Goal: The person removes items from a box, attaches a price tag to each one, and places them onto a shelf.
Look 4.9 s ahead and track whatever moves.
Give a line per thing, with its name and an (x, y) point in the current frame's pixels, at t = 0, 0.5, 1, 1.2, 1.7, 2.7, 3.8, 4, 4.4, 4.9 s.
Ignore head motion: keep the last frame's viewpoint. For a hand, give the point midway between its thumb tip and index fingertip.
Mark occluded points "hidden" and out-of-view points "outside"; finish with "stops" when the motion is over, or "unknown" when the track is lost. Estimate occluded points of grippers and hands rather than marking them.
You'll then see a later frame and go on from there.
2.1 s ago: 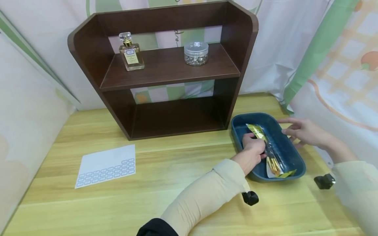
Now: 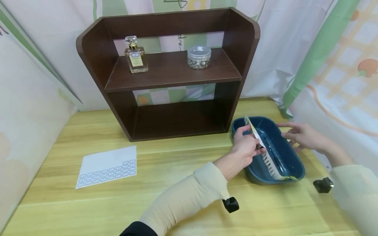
yellow-topped pack of paintbrushes: (263, 150) (253, 150) (230, 157) (222, 159) (202, 165) (183, 174) stops
white sheet of blue-bordered labels: (108, 167) (108, 167) (108, 167) (108, 167) (108, 167) (108, 167) (108, 167) (108, 167) (108, 166) (116, 159)
small price tag sticker: (126, 163) (126, 163) (126, 163) (126, 163) (126, 163) (126, 163) (126, 163) (126, 163) (126, 163) (122, 154)
left hand: (264, 133) (256, 131) (235, 140) (227, 144) (208, 149) (182, 154) (127, 161) (128, 163) (129, 163) (127, 156)
right hand: (287, 130) (287, 130) (287, 130) (287, 130) (286, 129) (286, 129) (230, 120) (210, 127) (183, 138) (162, 146)

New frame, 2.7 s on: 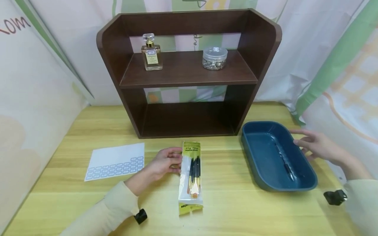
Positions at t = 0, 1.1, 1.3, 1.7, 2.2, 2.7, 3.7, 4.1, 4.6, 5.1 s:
white sheet of blue-bordered labels: (116, 162) (116, 162) (116, 162) (116, 162) (124, 155) (129, 148) (135, 151) (134, 151) (134, 150) (125, 147)
small price tag sticker: (134, 159) (134, 159) (134, 159) (134, 159) (130, 150) (131, 144) (137, 146) (136, 146) (135, 145) (144, 143)
left hand: (190, 155) (135, 158) (136, 159) (136, 160) (136, 153) (139, 148) (141, 150) (140, 150) (140, 148) (131, 146)
right hand: (299, 136) (241, 124) (221, 129) (193, 139) (171, 146) (151, 137) (144, 145) (143, 145) (144, 148) (152, 145)

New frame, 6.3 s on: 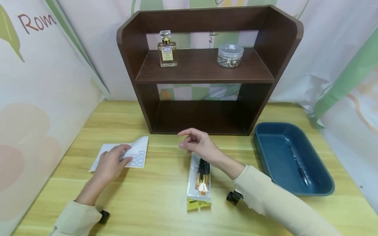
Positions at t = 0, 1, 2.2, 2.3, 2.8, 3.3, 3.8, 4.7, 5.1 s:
small price tag sticker: (181, 144) (199, 146) (203, 149) (201, 152) (198, 157) (200, 161) (200, 164) stops
left hand: (138, 153) (165, 155) (202, 155) (202, 157) (204, 160) (206, 161) (207, 164) (207, 163) (201, 162)
right hand: (187, 140) (210, 146) (212, 148) (210, 151) (209, 158) (211, 162) (212, 164) (214, 164) (219, 163)

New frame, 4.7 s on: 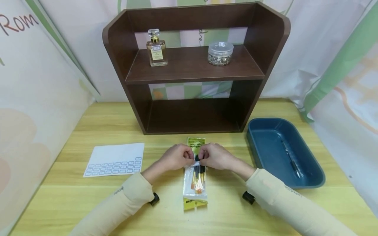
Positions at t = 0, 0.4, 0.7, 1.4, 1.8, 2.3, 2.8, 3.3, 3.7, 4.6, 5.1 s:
yellow-topped pack of paintbrushes: (195, 172) (195, 172) (195, 172) (195, 172) (195, 172) (195, 172) (195, 171) (197, 171) (197, 170) (191, 164) (187, 154)
small price tag sticker: (196, 163) (197, 163) (197, 163) (197, 163) (197, 163) (197, 163) (197, 163) (197, 163) (198, 163) (193, 159) (189, 148)
left hand: (202, 162) (196, 161) (187, 154) (178, 145) (182, 149) (191, 155) (197, 158) (196, 155) (198, 152) (196, 145) (191, 135)
right hand: (209, 162) (214, 161) (224, 156) (260, 133) (272, 119) (291, 81) (300, 45) (297, 19) (294, 16) (291, 18) (291, 18)

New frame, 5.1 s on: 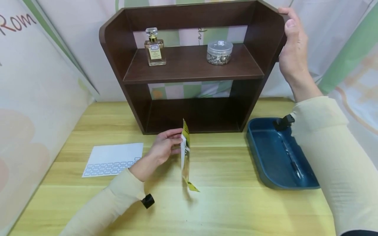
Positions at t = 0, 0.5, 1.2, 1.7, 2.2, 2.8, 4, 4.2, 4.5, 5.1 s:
yellow-topped pack of paintbrushes: (186, 154) (180, 133) (178, 119) (173, 118) (171, 121) stops
small price tag sticker: (188, 148) (182, 130) hidden hidden hidden hidden (171, 118) stops
left hand: (191, 135) (186, 118) (183, 104) (178, 105) (177, 109) (180, 112) (271, 141) (286, 145) (296, 143) (299, 145)
right hand: (291, 16) (291, 15) (291, 15) (291, 15) (292, 15) (292, 15) (304, 114) (309, 125) (310, 134) (309, 136)

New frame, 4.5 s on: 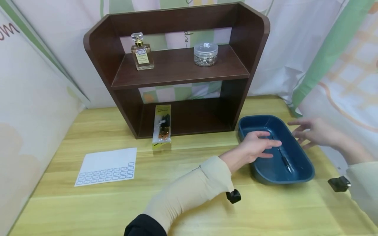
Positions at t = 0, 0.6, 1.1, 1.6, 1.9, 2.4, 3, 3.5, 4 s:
black and clear pen: (283, 155) (283, 155) (287, 155) (291, 157) (290, 157) (291, 157) (286, 154) (272, 151) (247, 156)
left hand: (284, 138) (288, 140) (291, 145) (296, 148) (295, 148) (295, 148) (291, 141) (280, 138) (256, 143)

